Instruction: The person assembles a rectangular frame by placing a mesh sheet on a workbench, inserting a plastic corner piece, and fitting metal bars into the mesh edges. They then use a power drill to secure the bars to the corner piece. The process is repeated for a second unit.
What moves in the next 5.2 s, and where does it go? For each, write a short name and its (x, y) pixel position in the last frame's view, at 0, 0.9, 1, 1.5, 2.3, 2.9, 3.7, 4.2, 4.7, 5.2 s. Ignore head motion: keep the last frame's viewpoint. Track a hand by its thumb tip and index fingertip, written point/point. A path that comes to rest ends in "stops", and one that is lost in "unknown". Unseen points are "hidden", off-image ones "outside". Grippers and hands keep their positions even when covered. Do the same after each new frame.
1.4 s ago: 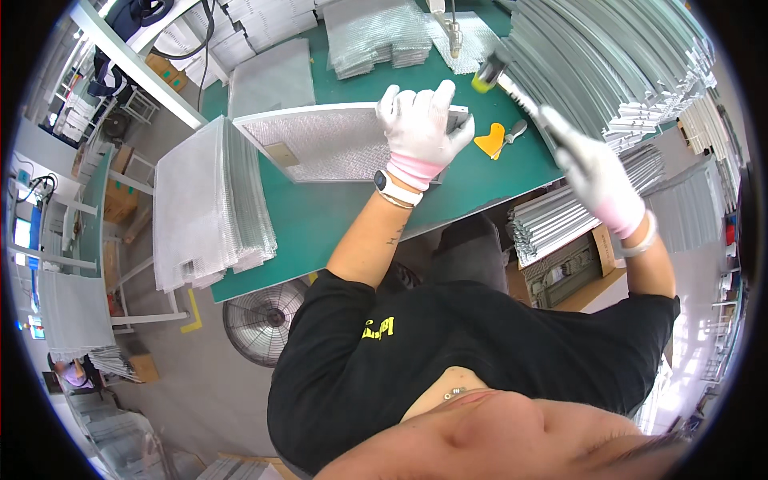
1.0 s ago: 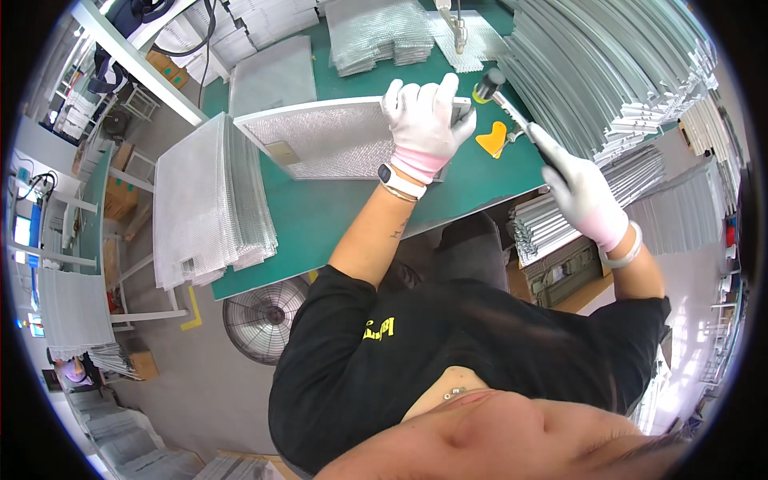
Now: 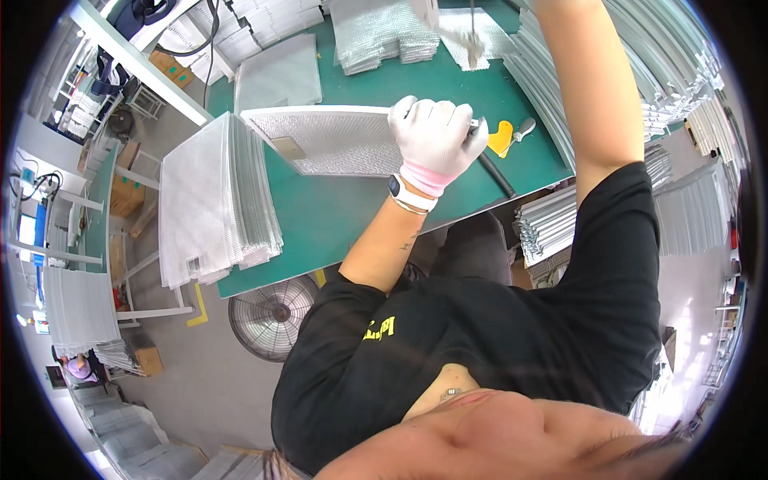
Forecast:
metal-framed mesh filter panel: (348, 142) (347, 136) (345, 134) (342, 136) (372, 224) (410, 228) (415, 265) (430, 274) (437, 272) (457, 280)
power drill with white screw feeder: (438, 14) (423, 40) (421, 55) (456, 73) (417, 33) (601, 52) (414, 109) (403, 141) (391, 148) (435, 174)
left hand: (475, 118)/(463, 124) (471, 124)/(469, 108) (472, 125)/(466, 111) (466, 118)/(457, 99) (386, 309)/(385, 304) (377, 185)/(368, 169) (389, 250)/(391, 242) (405, 264)/(416, 235) (422, 268)/(419, 246) (434, 276)/(433, 240)

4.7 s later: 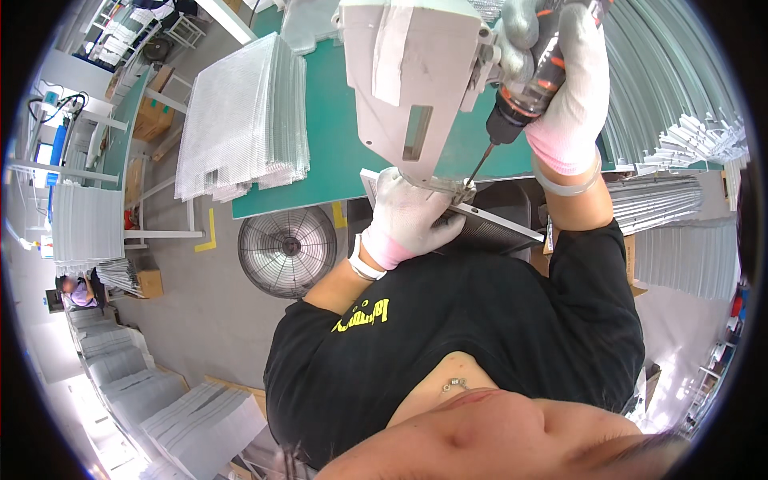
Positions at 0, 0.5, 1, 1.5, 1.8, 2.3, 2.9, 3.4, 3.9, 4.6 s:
metal-framed mesh filter panel: (468, 223) (485, 238) (479, 222) (425, 121) (412, 113) (437, 74) (444, 53) (436, 43) (408, 41) (404, 42)
yellow-tipped mallet with black grip: (535, 127) (535, 127) (535, 127) (535, 127) (535, 127) (535, 127) (591, 128) (580, 104) hidden (579, 89)
power drill with white screw feeder: (456, 72) (494, 112) (480, 74) (611, 1) outside outside stops
left hand: (453, 215)/(456, 191) (462, 228)/(470, 190) (467, 210)/(465, 185) (390, 33)/(371, 31) (369, 33)/(349, 35) (463, 70)/(468, 49) (499, 37)/(488, 30) (480, 33)/(470, 12) (513, 46)/outside (517, 53)/(498, 0)
right hand: (599, 18)/outside (572, 104)/(484, 42) (562, 30)/(506, 9) unknown

